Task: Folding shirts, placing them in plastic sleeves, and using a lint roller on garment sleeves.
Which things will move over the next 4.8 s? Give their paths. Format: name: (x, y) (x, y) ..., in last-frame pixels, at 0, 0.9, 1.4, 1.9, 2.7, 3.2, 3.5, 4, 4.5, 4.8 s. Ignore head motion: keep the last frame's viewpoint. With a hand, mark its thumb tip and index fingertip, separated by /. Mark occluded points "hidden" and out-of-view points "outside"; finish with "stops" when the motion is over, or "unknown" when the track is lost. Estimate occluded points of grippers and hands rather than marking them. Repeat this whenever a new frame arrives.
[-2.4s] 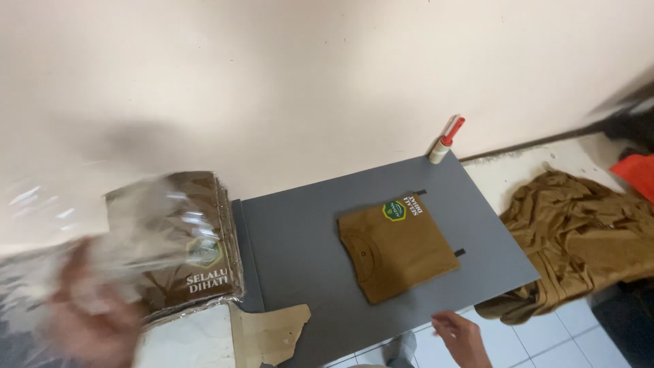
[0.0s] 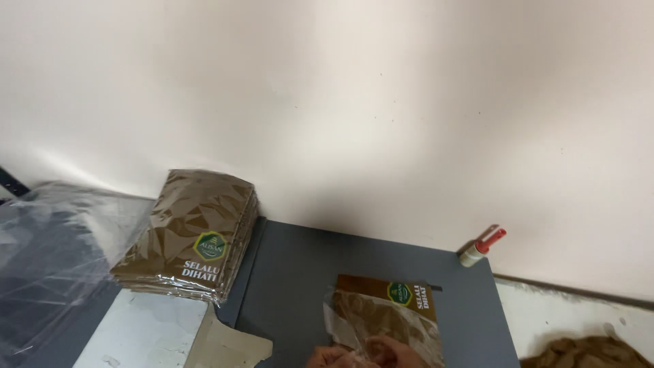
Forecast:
folded brown T-shirt with logo: (386, 319) (386, 319) (393, 328) (419, 365) (428, 346) (460, 315) outside outside (425, 359) (425, 359)
clear plastic sleeve: (380, 332) (303, 316) (305, 309) (319, 312) stops
left hand: (349, 354)/(354, 360) (304, 338)/(307, 323) (277, 334)/(273, 320) outside/(382, 353) (403, 316)/(390, 317) (423, 350)/(425, 340) outside (386, 359)/(381, 354) (392, 325)/(385, 336) (391, 320)/(386, 332)
right hand: (372, 361)/(368, 340) (316, 332)/(301, 317) (427, 361)/(455, 337) outside (485, 334)/(479, 335) outside/(558, 356) outside outside (480, 350)/(476, 358) (480, 346)/(478, 355)

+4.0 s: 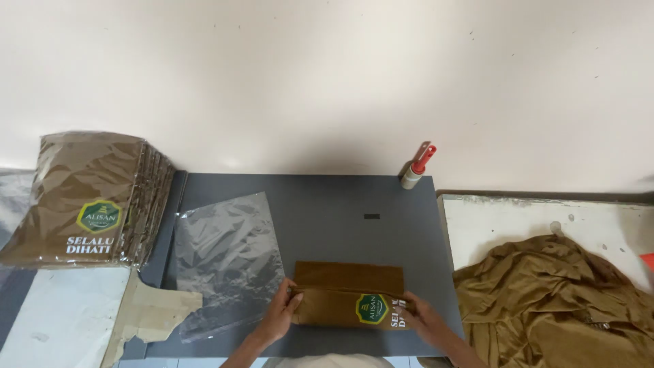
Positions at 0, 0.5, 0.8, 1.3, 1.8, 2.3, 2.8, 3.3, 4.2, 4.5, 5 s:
folded brown T-shirt with logo: (348, 296) (354, 281) (353, 277) (347, 276) (342, 298) (354, 302) (376, 297) (413, 308) (323, 327) (347, 326) (337, 334)
clear plastic sleeve: (230, 264) (230, 264) (230, 264) (230, 264) (230, 264) (230, 264) (230, 264) (230, 266) (265, 260) (269, 259) (285, 270)
left hand: (300, 295)/(297, 291) (311, 262)/(305, 273) (309, 258)/(306, 269) (304, 265)/(301, 238) (344, 295)/(343, 254) (358, 307)/(357, 287) (374, 313)/(367, 293) (249, 315)/(249, 287) (303, 288)/(304, 280) (297, 288)/(303, 272) (312, 295)/(314, 287)
right hand: (399, 309)/(396, 301) (400, 271)/(398, 277) (400, 267)/(400, 274) (393, 264)/(406, 271) (384, 277)/(394, 276) (391, 280)/(396, 259) (376, 286)/(377, 282) (428, 274)/(426, 273) (339, 314)/(338, 302) (360, 317)/(368, 307) (358, 331)/(356, 311)

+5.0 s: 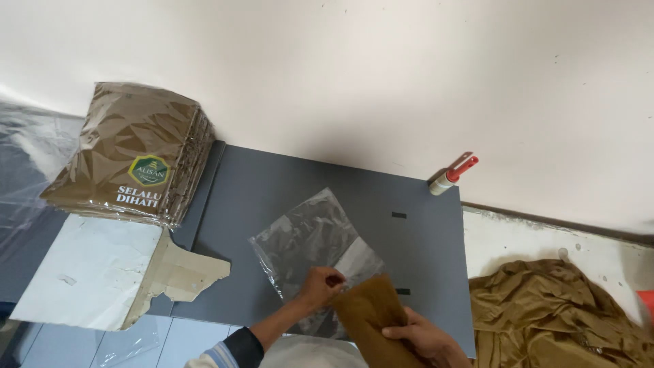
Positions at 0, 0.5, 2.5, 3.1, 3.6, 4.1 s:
folded brown T-shirt with logo: (378, 329) (385, 331) hidden (391, 279) (378, 271) (378, 280)
clear plastic sleeve: (317, 261) (349, 269) (391, 263) (390, 264) (379, 258) (380, 272)
left hand: (342, 289)/(343, 281) (371, 295)/(375, 289) (357, 305)/(360, 279) (377, 318)/(392, 299) (352, 300)/(328, 262) (343, 315)/(342, 298)

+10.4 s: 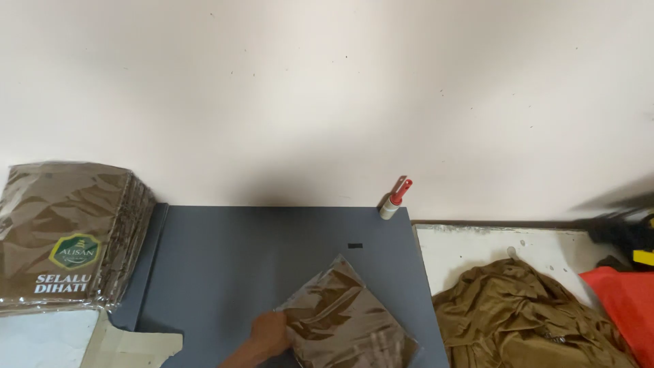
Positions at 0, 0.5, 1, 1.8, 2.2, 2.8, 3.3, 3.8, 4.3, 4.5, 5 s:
folded brown T-shirt with logo: (345, 325) (346, 337) (340, 340) (293, 321) (303, 301) (321, 242) (305, 329) (301, 313) stops
clear plastic sleeve: (345, 323) (347, 335) (342, 338) (293, 318) (302, 299) (321, 241) (304, 322) (298, 305) stops
left hand: (295, 337)/(280, 330) (295, 345)/(289, 320) (331, 300)/(336, 283) (246, 303)/(238, 294) (268, 277)/(260, 274) (242, 269)/(239, 261) (252, 272)/(240, 257) outside/(284, 326) (295, 351)/(294, 310) (292, 334)/(294, 301) (287, 284)/(283, 273)

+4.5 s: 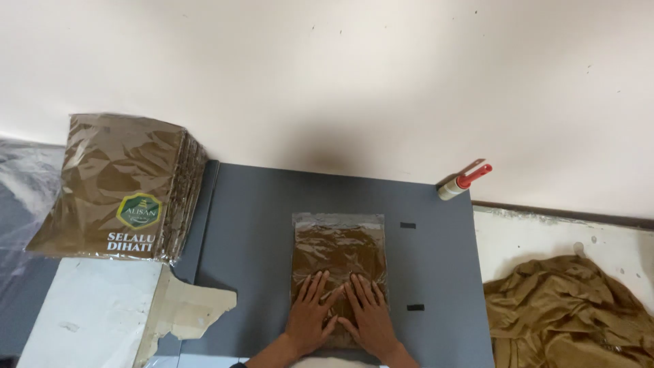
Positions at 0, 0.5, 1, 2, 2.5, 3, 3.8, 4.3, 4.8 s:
folded brown T-shirt with logo: (339, 283) (339, 283) (339, 283) (339, 283) (339, 283) (339, 283) (339, 283) (340, 282) (397, 257)
clear plastic sleeve: (339, 277) (339, 277) (337, 277) (341, 279) (340, 282) (341, 284) (340, 286) (340, 281) (397, 257)
left hand: (336, 315)/(341, 284) (333, 264)/(330, 253) (307, 219)/(298, 219) (296, 217)/(297, 217) (304, 216)/(301, 223) (310, 228)/(303, 218) (302, 235)/(297, 224) (306, 229)/(308, 223) (329, 245)/(325, 245)
right hand: (340, 317)/(349, 284) (364, 249)/(359, 253) (370, 225)/(383, 230) (381, 219)/(379, 219) (382, 220)/(382, 227) (375, 228)/(380, 216) (375, 227)/(375, 214) (386, 236)/(389, 232) (407, 340)/(409, 333)

